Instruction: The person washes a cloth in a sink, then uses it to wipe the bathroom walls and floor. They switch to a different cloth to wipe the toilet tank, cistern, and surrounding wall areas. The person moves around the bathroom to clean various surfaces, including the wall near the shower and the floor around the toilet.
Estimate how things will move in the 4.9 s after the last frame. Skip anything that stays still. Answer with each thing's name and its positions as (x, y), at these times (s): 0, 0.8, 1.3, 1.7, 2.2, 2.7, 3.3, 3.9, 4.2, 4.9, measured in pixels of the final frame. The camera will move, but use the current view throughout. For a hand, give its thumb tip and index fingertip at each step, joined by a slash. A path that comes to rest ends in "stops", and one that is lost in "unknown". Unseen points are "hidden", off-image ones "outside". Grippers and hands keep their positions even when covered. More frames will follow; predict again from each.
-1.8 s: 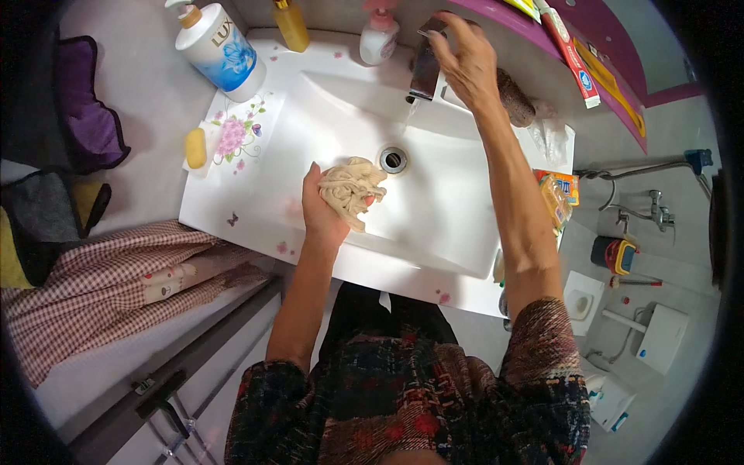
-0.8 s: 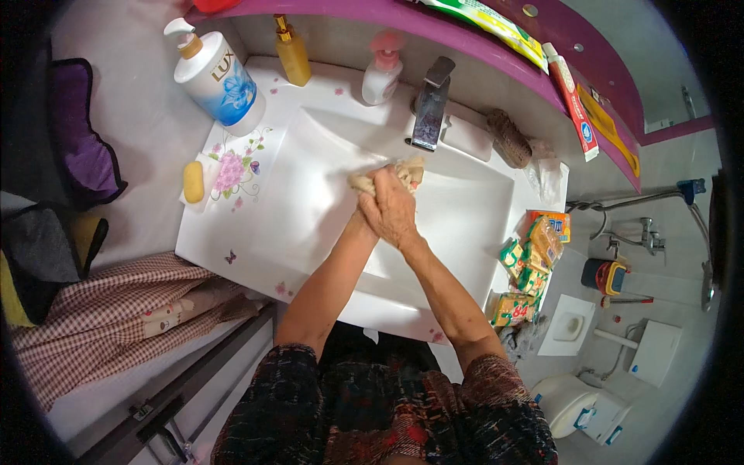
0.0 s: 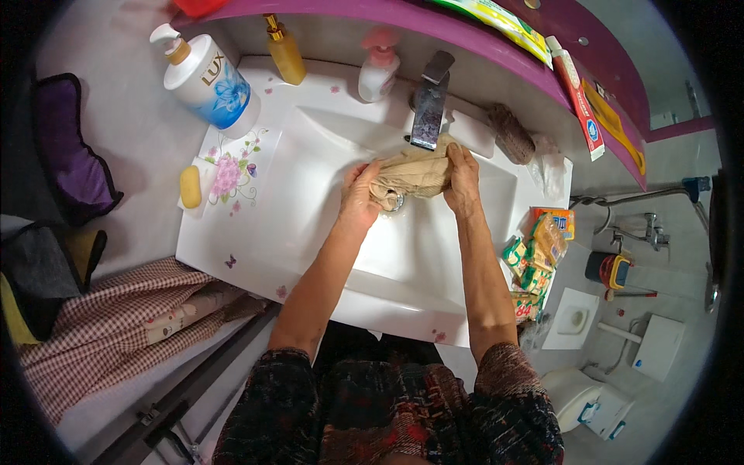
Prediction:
beige cloth: (412, 174) (353, 166) (350, 186) (364, 181) (369, 173) (404, 170) (396, 190) (385, 185) (406, 177) (400, 168)
left hand: (376, 163)/(374, 161) (333, 161)/(346, 150) (330, 183)/(343, 171) (350, 175)/(356, 162) (380, 165)/(392, 160) (394, 164)/(393, 149) (388, 150)/(381, 145) (371, 161)/(394, 172) (389, 173)/(403, 169) (373, 169)/(390, 175)
right hand: (450, 144)/(440, 140) (414, 188)/(413, 181) (401, 194)/(402, 190) (410, 172)/(408, 173) (378, 167)/(382, 160) (425, 167)/(422, 163) (403, 180)/(405, 173) (357, 213)/(361, 202) (418, 144)/(418, 151) (421, 146)/(417, 155)

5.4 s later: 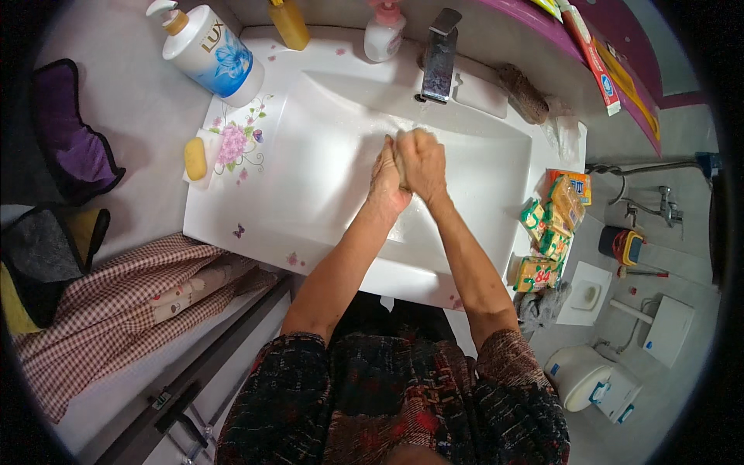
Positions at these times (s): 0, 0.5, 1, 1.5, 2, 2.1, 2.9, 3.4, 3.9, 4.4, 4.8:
beige cloth: (400, 163) (416, 157) (397, 176) (407, 184) (396, 195) (389, 193) (402, 184) (404, 186) (405, 187) (405, 184) (404, 181)
left hand: (387, 139)/(411, 138) (421, 143)/(427, 139) (397, 172)/(410, 168) (415, 200)/(421, 183) (402, 204)/(413, 196) (395, 200)/(404, 194) (421, 207)/(423, 192) (427, 189)/(419, 190) (414, 203)/(409, 189) (411, 231)/(404, 228) (416, 209)/(404, 210)
right hand: (396, 140)/(406, 140) (415, 131)/(410, 126) (436, 67)/(444, 34) (412, 166)/(406, 147) (436, 62)/(442, 28) (427, 72)/(435, 37) (397, 167)/(385, 154) (389, 137)/(397, 153) (422, 140)/(420, 163) (375, 159)/(388, 179) (406, 143)/(404, 165)

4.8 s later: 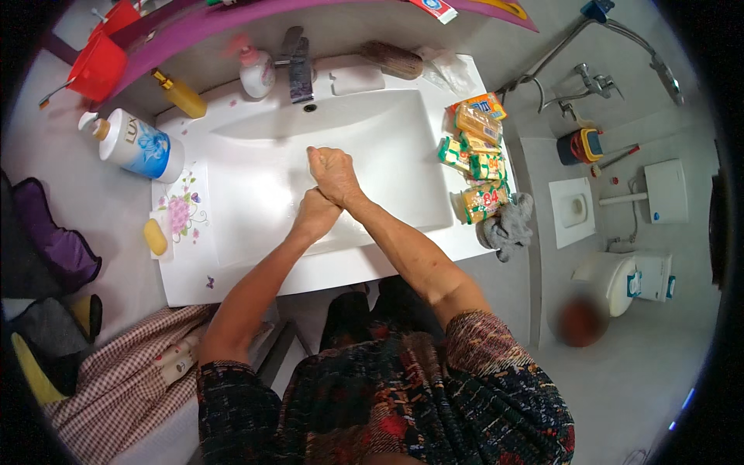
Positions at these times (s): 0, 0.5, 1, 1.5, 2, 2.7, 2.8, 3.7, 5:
beige cloth: (329, 183) (328, 181) (386, 236) (552, 294) (594, 337) (630, 370) (629, 372) (632, 375) (625, 421)
left hand: (347, 200)/(339, 206) (326, 193)/(315, 186) (396, 223)/(392, 211) (554, 276)/(550, 280) (594, 330)/(587, 332) (637, 367)/(632, 368) (636, 371)/(632, 372) (634, 365)/(633, 366) (612, 440)/(627, 431)
right hand: (309, 148)/(318, 168) (330, 147)/(331, 159) (386, 197)/(363, 206) (553, 301)/(561, 285) (612, 336)/(612, 332) (635, 383)/(635, 380) (633, 375)/(631, 375) (633, 388)/(634, 386) (621, 441)/(624, 444)

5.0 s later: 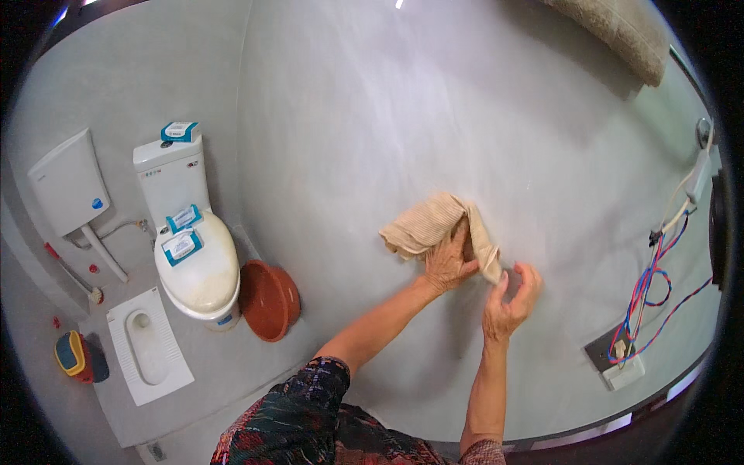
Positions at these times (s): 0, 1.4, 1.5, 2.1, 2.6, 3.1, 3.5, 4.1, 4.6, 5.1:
beige cloth: (436, 228) (415, 114) (405, 102) (336, 91) (472, 155) (381, 33) (381, 50) (488, 207) (406, 103) (317, 109)
left hand: (482, 261)/(461, 214) (452, 145)/(451, 116) (441, 129)/(435, 97) (370, 84)/(361, 77) (484, 198)/(500, 174) (416, 48)/(403, 25) (427, 57)/(419, 45) (493, 250)/(501, 239) (428, 132)/(418, 96) (357, 110)/(333, 97)
right hand: (506, 275)/(520, 263) (486, 256)/(496, 249) (486, 257)/(496, 249) (486, 255)/(490, 249) (482, 252)/(489, 244) (482, 259)/(488, 253) (471, 258)/(481, 251) (468, 286)/(493, 275) (447, 207)/(455, 184) (440, 198)/(446, 182)

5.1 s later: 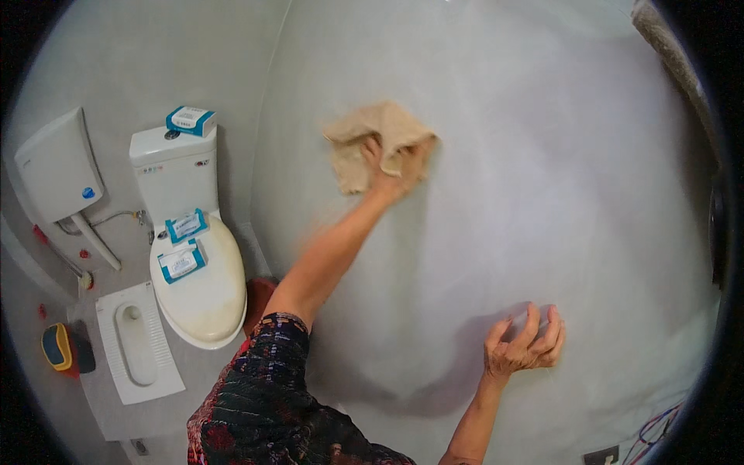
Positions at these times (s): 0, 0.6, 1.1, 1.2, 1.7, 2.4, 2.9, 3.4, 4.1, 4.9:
beige cloth: (378, 139) (437, 240) (333, 139) (344, 154) (424, 343) (323, 166) (377, 309) (405, 331) (384, 195) (436, 337)
left hand: (433, 156)/(401, 126) (448, 264)/(451, 231) (371, 122)/(358, 118) (386, 144)/(377, 147) (444, 366)/(441, 336) (354, 156)/(351, 155) (397, 308)/(398, 313) (449, 347)/(442, 339) (443, 204)/(431, 203) (442, 383)/(465, 351)
right hand: (520, 320)/(533, 306) (527, 324)/(538, 312) (523, 323)/(531, 314) (524, 322)/(530, 314) (521, 323)/(522, 317) (520, 326)/(522, 322) (511, 315)/(510, 312) (518, 326)/(515, 326) (505, 329)/(509, 325) (461, 341)/(475, 327)

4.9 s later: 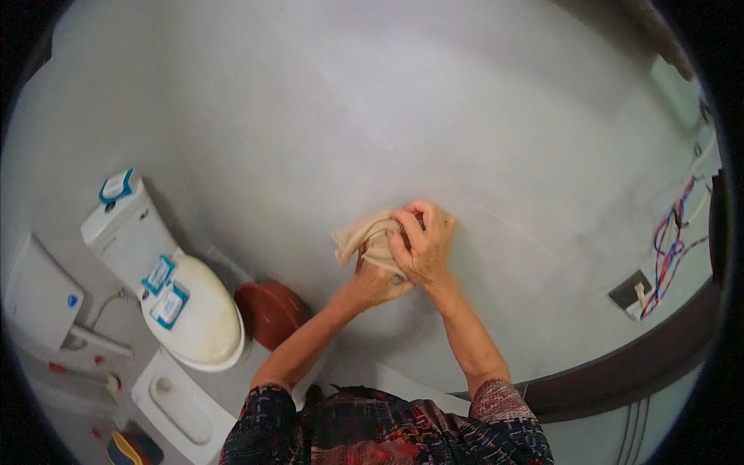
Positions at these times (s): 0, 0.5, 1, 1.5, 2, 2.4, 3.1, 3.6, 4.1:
beige cloth: (374, 241) (477, 291) (414, 166) (501, 151) (572, 308) (569, 308) (596, 337) (514, 373) (571, 330)
left hand: (412, 283)/(413, 243) (416, 233)/(415, 219) (402, 215)/(360, 162) (386, 215)/(349, 162) unknown
right hand: (395, 232)/(399, 213) (525, 259)/(513, 244) (408, 178)/(411, 158) (473, 155)/(491, 140) (567, 299)/(582, 306) (540, 293)/(560, 295) (591, 327)/(602, 332) (529, 371)/(517, 372) (547, 313)/(561, 319)

